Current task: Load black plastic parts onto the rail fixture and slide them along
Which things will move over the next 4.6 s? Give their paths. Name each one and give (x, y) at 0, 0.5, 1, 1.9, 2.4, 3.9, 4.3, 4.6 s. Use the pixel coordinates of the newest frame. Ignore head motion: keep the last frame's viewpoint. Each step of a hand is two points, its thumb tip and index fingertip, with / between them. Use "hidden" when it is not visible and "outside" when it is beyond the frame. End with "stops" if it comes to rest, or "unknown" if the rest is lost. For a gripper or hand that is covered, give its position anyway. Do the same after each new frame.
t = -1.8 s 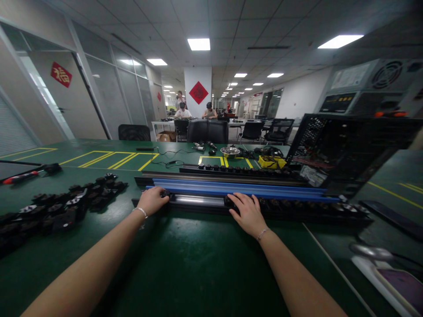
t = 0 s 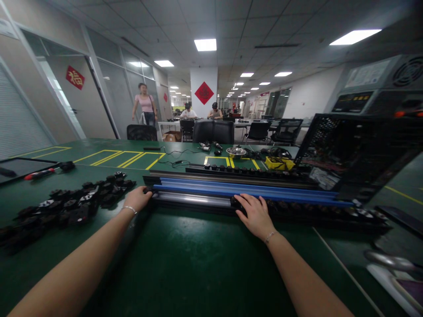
black plastic part: (147, 190) hidden hidden (67, 224) stops
black plastic part: (235, 203) (235, 203) (235, 202) (235, 202) (232, 202) (224, 201) stops
right hand: (239, 210)/(235, 197) (239, 210)/(235, 197) (240, 210)/(237, 195) (239, 210)/(239, 200) (239, 210)/(237, 200) (239, 212)/(237, 209) stops

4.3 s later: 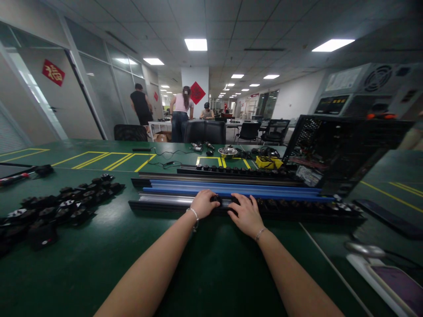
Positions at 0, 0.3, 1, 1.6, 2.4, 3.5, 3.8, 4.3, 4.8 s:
black plastic part: (215, 201) (215, 201) (215, 201) (214, 201) (207, 199) (195, 199) (192, 199) (188, 199) (183, 198)
left hand: (219, 203)/(218, 197) (218, 203)/(217, 197) (218, 204)/(216, 196) (216, 203)/(215, 197) (208, 202)/(206, 196) unknown
right hand: (230, 211)/(229, 210) (230, 212)/(228, 209) (235, 203)/(235, 195) stops

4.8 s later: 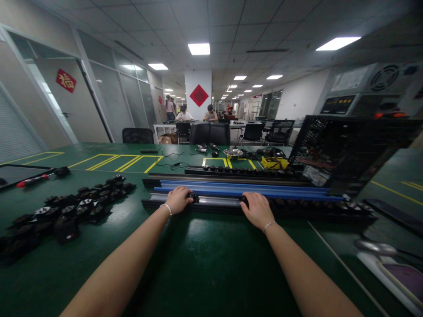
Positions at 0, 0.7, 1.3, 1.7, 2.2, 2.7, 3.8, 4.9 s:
black plastic part: (192, 197) (184, 197) (178, 196) (176, 196) (170, 195) (165, 195) hidden (146, 193)
left hand: (191, 199)/(192, 194) (184, 199)/(185, 193) (177, 198)/(179, 193) (175, 198)/(176, 193) (171, 197)/(172, 192) (165, 197)/(167, 192) unknown

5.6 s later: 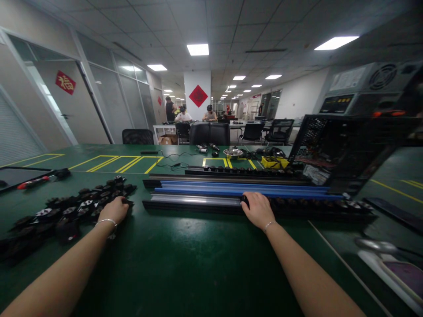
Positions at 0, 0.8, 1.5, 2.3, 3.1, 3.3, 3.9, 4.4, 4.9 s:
black plastic part: (126, 203) (107, 209) stops
black plastic part: (244, 200) (244, 200) (244, 200) (238, 200) (235, 199) (233, 199) (230, 199) (229, 200) (227, 201)
left hand: (126, 204)/(124, 199) (138, 192)/(136, 185) (209, 206)/(208, 194) (209, 207)/(208, 194) (209, 207)/(208, 194) (209, 207)/(208, 194) (209, 207)/(207, 194) stops
right hand: (243, 202)/(243, 196) (244, 202)/(243, 196) (245, 203)/(242, 196) (238, 201)/(236, 196) (234, 201)/(233, 194) (233, 201)/(232, 194) (229, 201)/(230, 193) (229, 202)/(230, 194) (231, 203)/(231, 199)

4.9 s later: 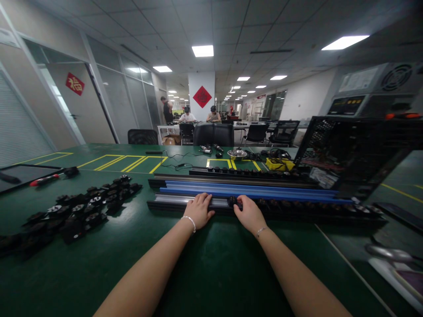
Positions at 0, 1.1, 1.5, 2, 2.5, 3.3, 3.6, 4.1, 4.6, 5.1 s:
black plastic part: (232, 203) (221, 203) (220, 201) (219, 202) (216, 202) (211, 201) (210, 199) (206, 199) (202, 198) (196, 198)
left hand: (214, 211)/(212, 195) (219, 205)/(215, 196) (225, 203)/(217, 195) (223, 202)/(216, 196) (218, 202)/(213, 198) (214, 201)/(209, 198) (213, 202)/(208, 197) (209, 201)/(204, 198) (204, 200)/(200, 197) (198, 199)/(194, 196)
right hand: (236, 204)/(236, 201) (234, 210)/(225, 204) (235, 212)/(226, 202) (231, 215)/(229, 200) (230, 213)/(228, 202) (230, 213)/(227, 205) stops

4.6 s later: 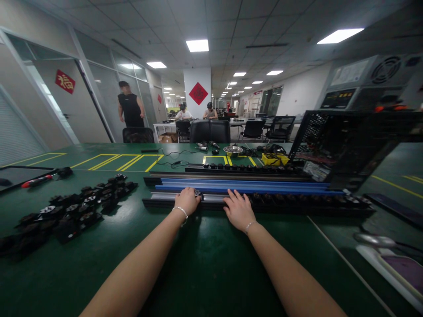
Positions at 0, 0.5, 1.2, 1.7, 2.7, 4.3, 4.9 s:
black plastic part: (198, 195) (192, 194) (184, 193) (178, 193) (165, 192) (150, 192) (141, 192)
left hand: (200, 196)/(195, 193) (193, 196)/(190, 193) (186, 195)/(183, 192) (179, 195)/(177, 191) (167, 195)/(166, 191) (152, 194)/(151, 191) (144, 194)/(143, 191)

